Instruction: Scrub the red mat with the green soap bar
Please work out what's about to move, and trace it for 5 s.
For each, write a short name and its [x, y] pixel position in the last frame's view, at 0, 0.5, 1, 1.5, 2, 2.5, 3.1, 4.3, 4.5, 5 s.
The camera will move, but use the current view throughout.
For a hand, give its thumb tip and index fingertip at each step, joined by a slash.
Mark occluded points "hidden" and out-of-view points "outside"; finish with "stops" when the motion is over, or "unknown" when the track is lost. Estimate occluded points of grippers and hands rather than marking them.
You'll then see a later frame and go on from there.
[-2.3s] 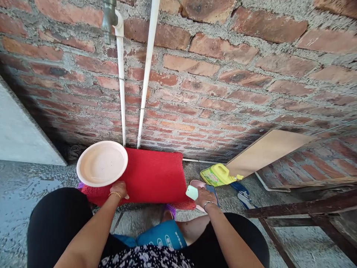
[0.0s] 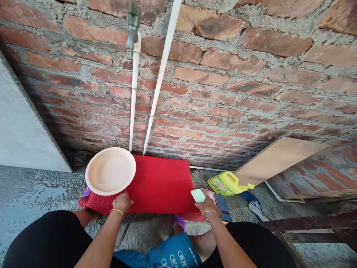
light green soap-shaped scrub brush: [199, 197] [195, 200] [197, 205] [184, 211] [166, 191] [169, 183] [179, 180] [147, 160] [164, 162] [152, 161]
left hand: [130, 202]/[127, 199] [135, 205]/[126, 198] [134, 206]/[126, 198] [134, 206]/[126, 198] [133, 207]/[127, 198] [135, 207]/[127, 198] [137, 203]/[130, 194] [143, 186]/[140, 175] unknown
right hand: [198, 204]/[200, 199] [195, 208]/[195, 200] [202, 214]/[198, 202] [193, 221]/[185, 208] [169, 196]/[170, 187] [168, 189]/[170, 179] [175, 181]/[179, 177] [145, 164]/[148, 159] [162, 164]/[166, 161] [150, 164]/[153, 160]

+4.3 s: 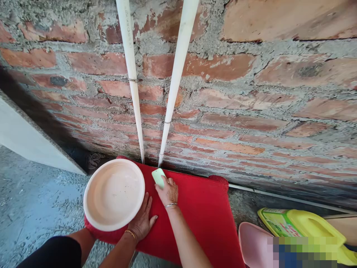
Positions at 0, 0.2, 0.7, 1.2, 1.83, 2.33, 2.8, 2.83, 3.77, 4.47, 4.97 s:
light green soap-shaped scrub brush: [160, 179] [186, 184] [167, 181] [175, 177] [235, 204] [165, 193] [220, 213] [212, 211] hidden [223, 233] [165, 228]
right hand: [157, 184]/[161, 176] [182, 188]/[188, 182] [164, 186]/[168, 178] [173, 182]/[176, 174] [226, 200]/[236, 202] [161, 202]/[165, 191] [211, 211]/[216, 211] [207, 210]/[213, 209] unknown

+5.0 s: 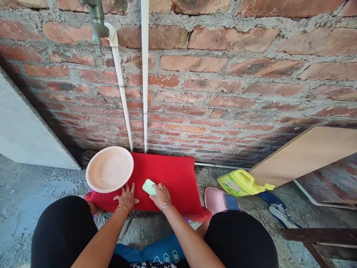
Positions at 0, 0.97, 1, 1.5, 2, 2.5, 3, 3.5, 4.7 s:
light green soap-shaped scrub brush: [151, 188] [151, 184] [154, 184] [145, 184] [145, 185] [143, 186] [143, 186] [154, 190] [142, 198]
left hand: [136, 199]/[134, 184] [139, 200]/[135, 183] [139, 200]/[135, 183] [133, 199]/[131, 183] [122, 195]/[127, 189] [121, 196]/[126, 189] [121, 196]/[126, 189] [123, 196]/[126, 190] [126, 192]/[129, 190]
right hand: [152, 197]/[153, 187] [151, 191]/[152, 183] [155, 190]/[156, 183] [144, 190]/[146, 184] [142, 190]/[146, 184] [141, 191]/[144, 185] [140, 192]/[144, 185] [151, 197]/[154, 190] [142, 207]/[144, 196]

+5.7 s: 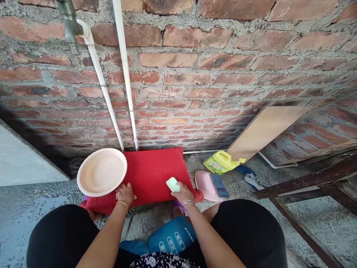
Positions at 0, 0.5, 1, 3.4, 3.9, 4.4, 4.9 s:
light green soap-shaped scrub brush: [174, 185] [178, 183] [178, 182] hidden [162, 173] [157, 171] [180, 170]

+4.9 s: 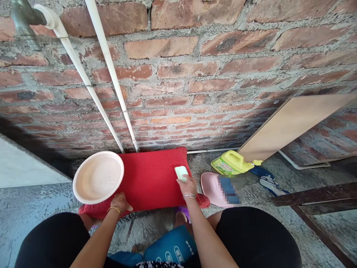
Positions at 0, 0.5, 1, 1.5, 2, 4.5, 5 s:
light green soap-shaped scrub brush: [182, 174] [177, 175] [161, 182] [161, 175] [157, 171] [160, 186] [160, 186]
right hand: [178, 179]/[181, 176] [175, 179]/[179, 175] [162, 189]/[163, 183] [158, 182]/[161, 178] [155, 178]/[158, 172] unknown

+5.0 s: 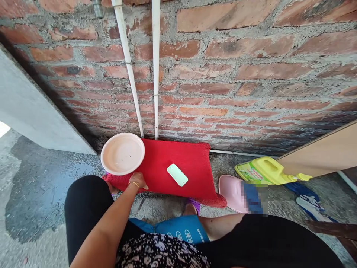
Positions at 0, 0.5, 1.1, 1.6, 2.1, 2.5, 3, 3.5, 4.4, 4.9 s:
light green soap-shaped scrub brush: [177, 175] [177, 175] [174, 174] [166, 173] [189, 170] [182, 169] [158, 163] [174, 161] [160, 157] [208, 166]

